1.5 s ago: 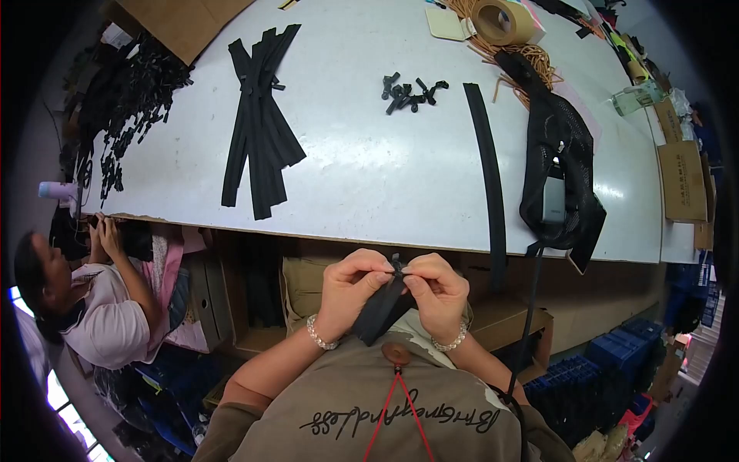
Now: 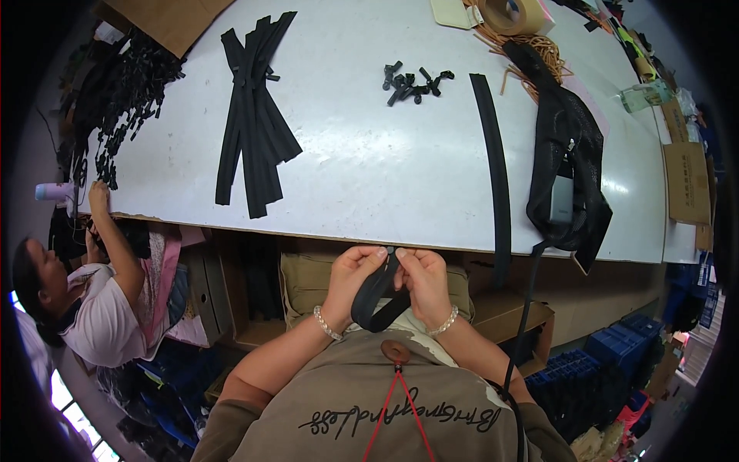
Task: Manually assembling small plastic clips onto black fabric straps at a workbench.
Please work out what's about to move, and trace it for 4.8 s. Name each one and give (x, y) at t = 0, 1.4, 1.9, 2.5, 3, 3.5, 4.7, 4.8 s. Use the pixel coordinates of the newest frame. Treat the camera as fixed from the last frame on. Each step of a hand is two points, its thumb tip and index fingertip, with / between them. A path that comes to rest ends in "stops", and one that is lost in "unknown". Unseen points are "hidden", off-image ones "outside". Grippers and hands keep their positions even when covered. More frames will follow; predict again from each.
left hand: (382, 253)/(385, 254) (389, 276)/(392, 266) (392, 288)/(393, 281) (391, 285)/(390, 280) (389, 280)/(388, 272) (399, 295)/(400, 272) (389, 281)/(388, 268) (390, 281)/(387, 272)
right hand: (402, 252)/(396, 260) (395, 283)/(396, 278) (395, 292)/(402, 293) (396, 291)/(407, 292) (399, 280)/(402, 270) (401, 286)/(400, 277) (403, 281)/(396, 272) (411, 285)/(401, 266)

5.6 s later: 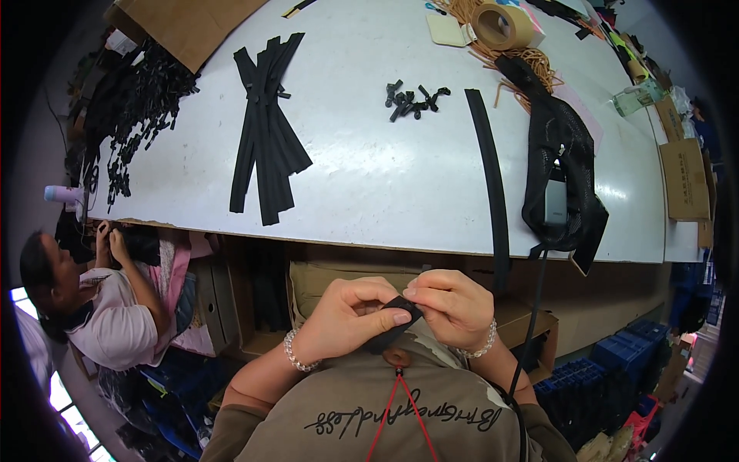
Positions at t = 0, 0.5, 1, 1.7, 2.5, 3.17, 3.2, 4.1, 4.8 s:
black zipper strap with slider: (391, 327) (393, 326) (387, 316) (389, 312) (390, 309) (393, 305) (393, 305) (386, 306) (382, 313)
left hand: (407, 318)/(408, 315) (404, 314)/(407, 309) (401, 295)/(403, 291) (400, 286)/(400, 279) (391, 286)/(389, 282) (391, 284)/(391, 278) (391, 284)/(391, 276) (385, 271)/(389, 248) (380, 277)/(390, 262)
right hand: (423, 300)/(415, 292) (419, 292)/(415, 288) (419, 280)/(408, 271) (414, 273)/(408, 264) (410, 276)/(403, 262) (411, 278)/(404, 263) (411, 278)/(405, 263) (401, 277)/(409, 269) (400, 279)/(410, 289)

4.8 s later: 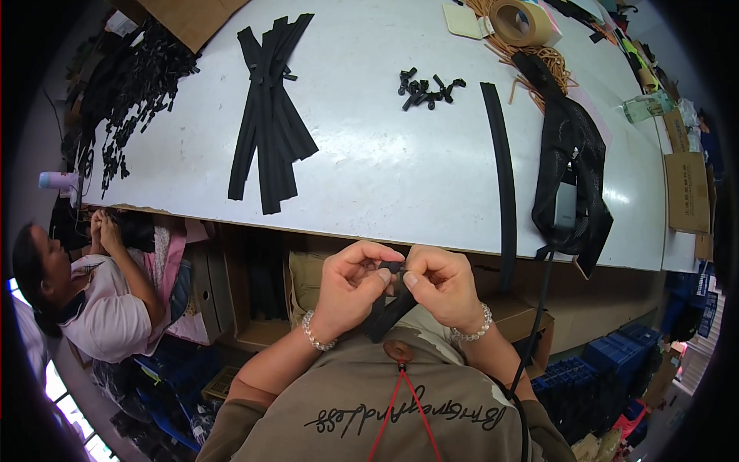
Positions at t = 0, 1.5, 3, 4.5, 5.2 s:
black zipper strap with slider: (388, 312) (387, 307) (383, 298) (403, 267) (418, 265)
left hand: (387, 273)/(398, 259) (392, 270)/(391, 257) (389, 252)/(393, 255) (402, 207)/(403, 198) (401, 195)/(397, 210)
right hand: (408, 277)/(418, 288) (408, 270)/(405, 275) (408, 254)/(404, 257) (406, 219)/(396, 203) (403, 223)/(396, 225)

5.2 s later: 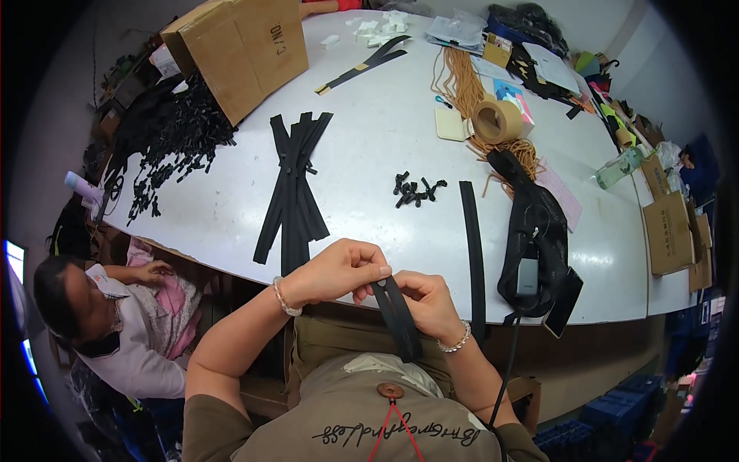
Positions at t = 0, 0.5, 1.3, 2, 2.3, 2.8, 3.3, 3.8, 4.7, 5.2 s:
black zipper strap with slider: (398, 321) (382, 324) (382, 313) (367, 297) (360, 292) (271, 190) (292, 195) stops
black zipper strap: (476, 261) (476, 261) (476, 261) (476, 261) (476, 261) (476, 261) (474, 250) (460, 278) (397, 319) (401, 329)
left hand: (389, 272)/(386, 283) (374, 266)/(373, 276) (391, 284)/(399, 291) (358, 241)/(371, 254) (342, 233)/(357, 241) (275, 151)/(279, 162) (323, 194)/(324, 182) outside (399, 309)/(400, 301) (404, 322)/(406, 313)
right hand: (389, 292)/(385, 294) (389, 314)/(384, 309) (388, 320)/(381, 318) (376, 292)/(373, 294) (369, 302)/(368, 303) (407, 292)/(409, 274) (465, 262)/(481, 246) (460, 285)/(468, 271) (429, 289)/(423, 277) (430, 293)/(422, 293)

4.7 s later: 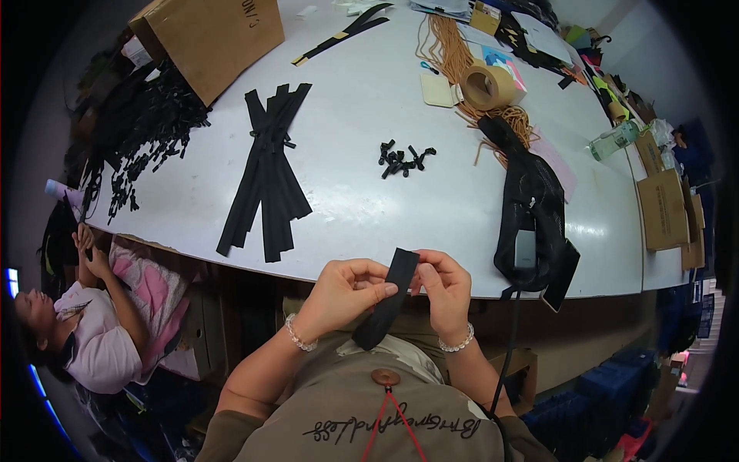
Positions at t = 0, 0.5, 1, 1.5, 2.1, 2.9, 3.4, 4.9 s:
black zipper strap: (390, 300) (395, 311) (374, 316) (375, 304) (408, 299) (419, 309) (415, 328) (418, 346)
small black zipper slider clip: hidden hidden hidden (391, 172) (391, 172) (401, 177) (392, 257) (396, 277)
left hand: (392, 289)/(392, 281) (398, 303)/(400, 293) (398, 277)/(395, 283) (365, 235)/(371, 249) (397, 183)/(397, 178) (396, 186)/(401, 171) (392, 265)/(397, 244) (390, 281)/(398, 265)
right hand: (423, 267)/(416, 254) (425, 271)/(416, 271) (400, 287)/(404, 292) (394, 284)/(400, 281) (416, 266)/(412, 262) (425, 263)/(419, 261) (408, 279)/(404, 282) (407, 295)/(408, 302)

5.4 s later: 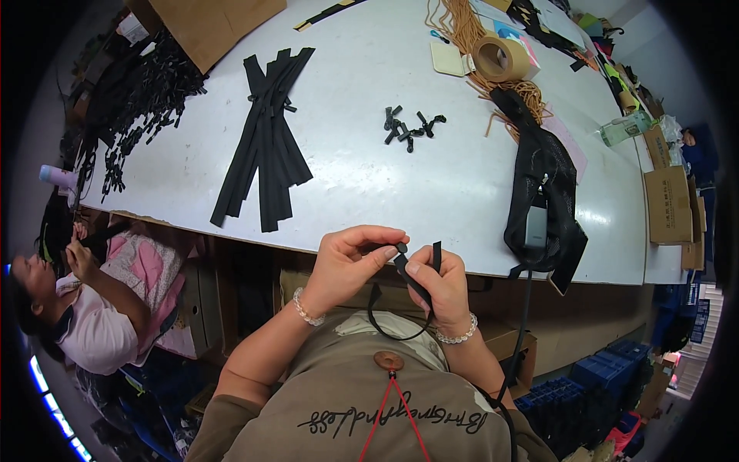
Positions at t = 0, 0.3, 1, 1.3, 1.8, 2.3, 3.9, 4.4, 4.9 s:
black zipper strap: (423, 323) (423, 324) (423, 325) (424, 326) (424, 326) (418, 319) (370, 300) stops
left hand: (393, 253)/(400, 235) (393, 256)/(402, 242) (392, 261)/(407, 249) (390, 261)/(403, 246) (392, 264)/(405, 249) (387, 248)/(395, 224) (385, 233)/(397, 236) (386, 242)/(394, 246) (384, 246)/(393, 251)
right hand: (412, 265)/(413, 276) (413, 266)/(412, 279) (415, 269)/(415, 283) (415, 271)/(419, 284) (414, 270)/(418, 285) (411, 262)/(410, 269) (405, 258)/(411, 279) (398, 264)/(405, 279) (398, 269)/(416, 282)

